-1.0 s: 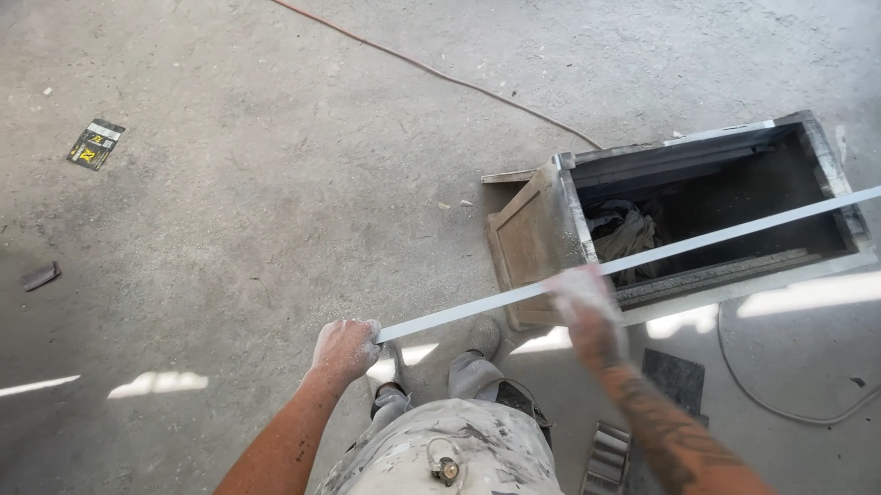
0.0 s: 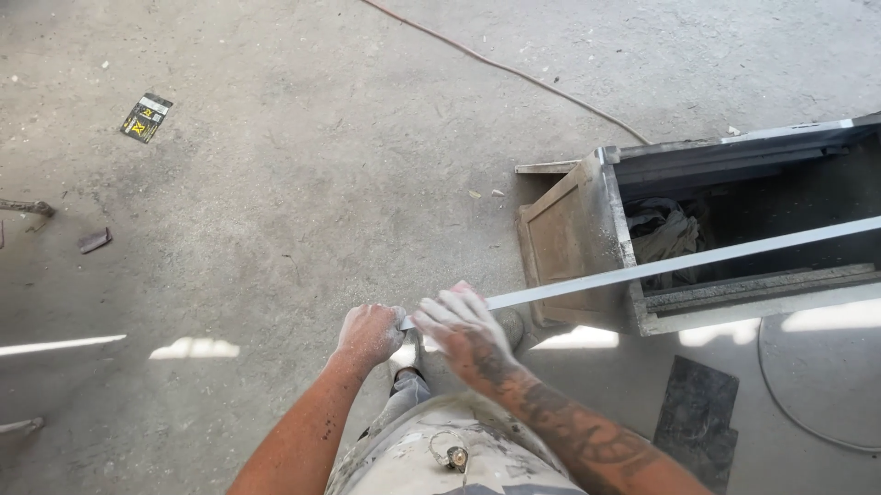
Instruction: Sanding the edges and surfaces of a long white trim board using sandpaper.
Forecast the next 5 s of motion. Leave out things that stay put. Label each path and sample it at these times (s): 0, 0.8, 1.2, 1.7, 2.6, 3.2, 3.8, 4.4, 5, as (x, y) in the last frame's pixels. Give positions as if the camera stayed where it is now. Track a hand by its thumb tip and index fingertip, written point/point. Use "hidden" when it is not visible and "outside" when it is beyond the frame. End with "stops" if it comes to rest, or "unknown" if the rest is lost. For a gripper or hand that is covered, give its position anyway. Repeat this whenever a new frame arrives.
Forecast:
long white trim board: (647, 269) (628, 276) (634, 275) (699, 269) (675, 264) (709, 241) (784, 280) (843, 322) (827, 330)
reddish sandpaper piece: (457, 298) (505, 291) (575, 283) (675, 279) (661, 267) (775, 238) (700, 318) (491, 373) (489, 399)
left hand: (397, 330)/(391, 335) (401, 331)/(396, 335) (400, 329)/(396, 333) (395, 340)/(390, 341) (402, 338)/(397, 331) (439, 296)/(443, 279) (456, 317)/(501, 294) (468, 357)/(530, 309) (463, 351)/(527, 320)
right hand: (436, 330)/(421, 315) (482, 319)/(465, 312) (541, 308)/(526, 291) (526, 311)/(517, 306) (631, 275)/(626, 265) (747, 241)/(745, 210) (605, 341)/(615, 307) (441, 439)/(446, 393) (447, 459)/(450, 409)

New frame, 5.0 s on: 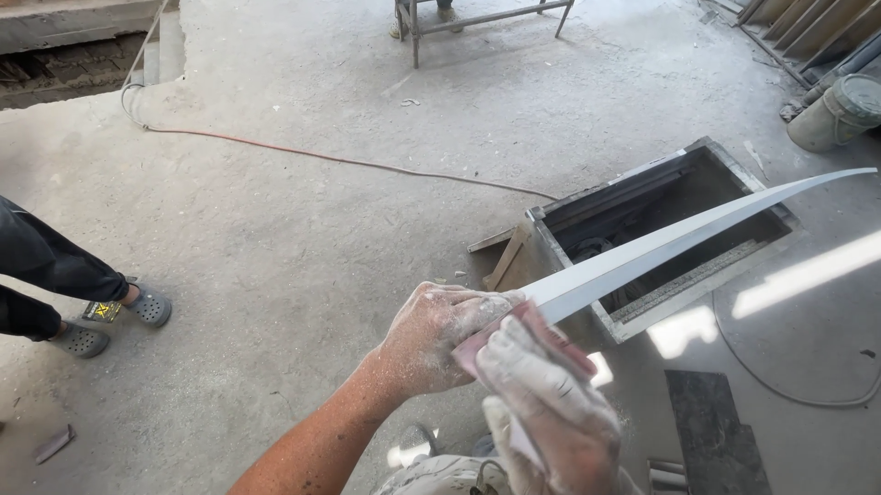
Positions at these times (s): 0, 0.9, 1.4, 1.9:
long white trim board: (674, 241) (686, 240) (700, 235) (691, 232)
reddish sandpaper piece: (523, 338) (603, 312) (539, 344) (587, 305)
left hand: (493, 341)/(527, 302) (512, 345)/(529, 314) (519, 343)/(537, 317) (499, 341)/(525, 310)
right hand: (511, 388)/(503, 353) (560, 355)/(563, 334) (511, 396)/(504, 363) (551, 364)/(533, 346)

